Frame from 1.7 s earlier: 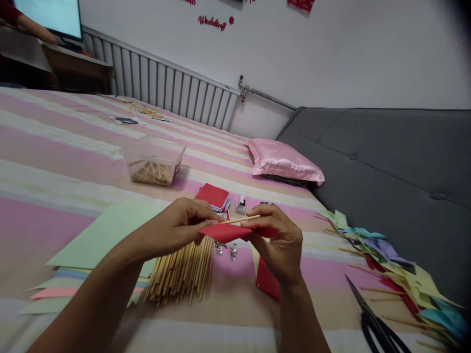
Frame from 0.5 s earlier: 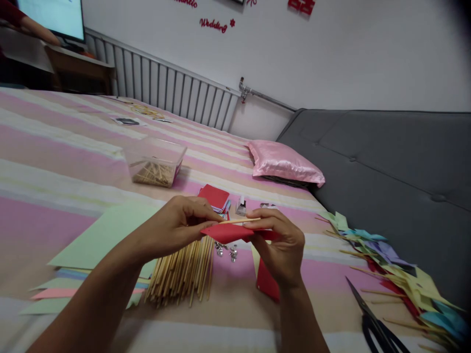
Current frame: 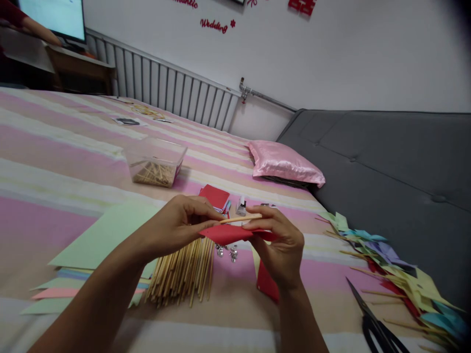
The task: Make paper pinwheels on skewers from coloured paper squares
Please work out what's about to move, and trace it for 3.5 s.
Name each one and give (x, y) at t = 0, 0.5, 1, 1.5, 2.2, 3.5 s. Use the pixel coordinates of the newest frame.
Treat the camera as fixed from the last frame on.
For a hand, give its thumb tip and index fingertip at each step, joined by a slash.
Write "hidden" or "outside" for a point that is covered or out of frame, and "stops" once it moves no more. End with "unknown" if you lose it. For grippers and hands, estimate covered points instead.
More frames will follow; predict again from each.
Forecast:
red paper pinwheel on a skewer: (235, 233) (234, 232) (233, 234) (232, 234) (242, 227) (261, 190)
left hand: (224, 224)/(230, 225) (222, 227)/(236, 227) (223, 228)/(236, 230) (223, 229)/(235, 235) (231, 231)/(234, 243) (246, 228)/(245, 233)
right hand: (246, 229)/(245, 228) (243, 229)/(244, 229) (242, 231)/(243, 230) (244, 231)/(244, 230) (248, 225)/(268, 215) (277, 205)/(274, 206)

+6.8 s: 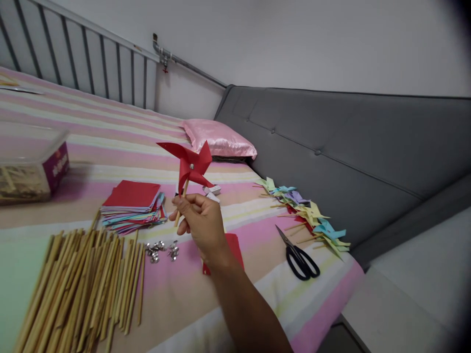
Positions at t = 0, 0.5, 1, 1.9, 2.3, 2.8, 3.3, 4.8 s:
red paper pinwheel on a skewer: (191, 168) (189, 166) (185, 166) (179, 167) (167, 174) (173, 176) (173, 175) (197, 192)
right hand: (175, 195)/(173, 205) (176, 196)/(174, 204) (169, 200)/(168, 209) (160, 207)/(160, 218) (144, 217)/(146, 222) (191, 191)/(192, 196) (198, 189)/(197, 200) (197, 190)/(199, 195)

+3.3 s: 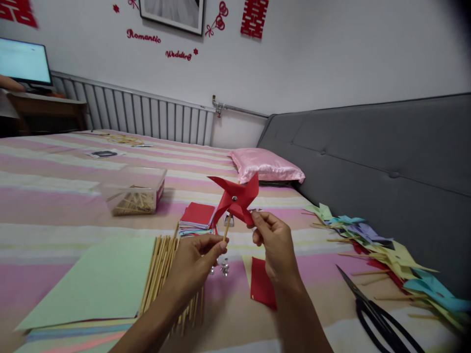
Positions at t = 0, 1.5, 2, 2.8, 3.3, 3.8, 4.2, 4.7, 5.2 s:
red paper pinwheel on a skewer: (235, 199) (252, 214) (242, 204) (231, 200) (224, 195) (237, 189) (232, 185) (262, 180) (290, 194)
left hand: (230, 243)/(230, 244) (240, 256)/(240, 266) (233, 247)/(232, 252) (229, 240)/(229, 241) (226, 234)/(229, 235) (231, 236)/(228, 234) (224, 233)/(221, 233) (229, 256)/(225, 245) outside
right hand: (253, 211)/(251, 219) (252, 212)/(253, 216) (262, 211)/(263, 216) (273, 207)/(266, 209) (219, 230)/(219, 225) (229, 219)/(224, 222) (222, 223)/(217, 227) (239, 213)/(236, 219) (281, 226)/(277, 226)

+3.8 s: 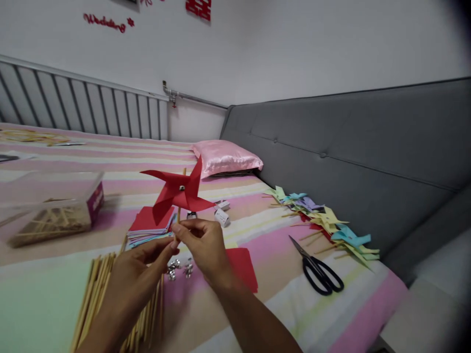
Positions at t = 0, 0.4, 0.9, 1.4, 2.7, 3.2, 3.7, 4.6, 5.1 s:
red paper pinwheel on a skewer: (182, 189) (176, 186) (208, 176) (242, 186) (368, 226) (369, 242) stops
left hand: (180, 243)/(180, 240) (172, 241)/(172, 241) (175, 267)/(173, 255) outside unknown
right hand: (174, 225)/(171, 229) (166, 232)/(162, 237) (186, 216)/(186, 222) (237, 218)/(234, 219) (348, 229)/(344, 229) unknown

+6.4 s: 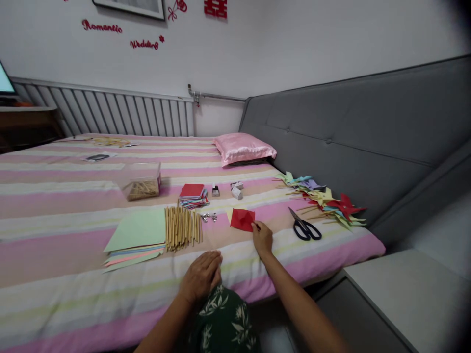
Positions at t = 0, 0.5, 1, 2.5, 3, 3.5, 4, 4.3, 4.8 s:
red paper square with diagonal cuts: (243, 220) (258, 213) hidden (217, 166) (189, 209) stops
left hand: (217, 268)/(224, 259) (217, 267)/(225, 260) (218, 266)/(222, 266) (164, 182)/(179, 191) (176, 190)/(184, 193) (183, 196)/(185, 196) stops
right hand: (253, 222)/(253, 222) (262, 220)/(265, 217) unknown

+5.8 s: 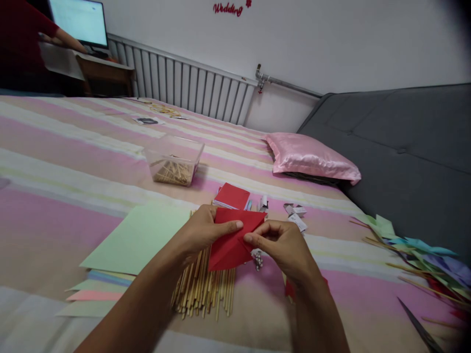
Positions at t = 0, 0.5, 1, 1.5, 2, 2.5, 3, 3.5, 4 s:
red paper square with diagonal cuts: (238, 236) (240, 236) (240, 228) (242, 229) (244, 231) (243, 227) stops
left hand: (247, 224)/(244, 227) (250, 238)/(247, 230) (248, 227)/(243, 216) (251, 230)/(246, 222) (254, 235)/(249, 224) (252, 229)/(246, 216) (253, 227)/(245, 215) (252, 226)/(244, 213) (250, 224)/(243, 212)
right hand: (245, 235)/(251, 242) (247, 232)/(252, 240) (255, 227)/(256, 209) (255, 228)/(254, 223) (254, 228)/(254, 229) (260, 224)/(273, 189) (258, 222)/(267, 196) (256, 220)/(264, 198) (257, 218)/(261, 205)

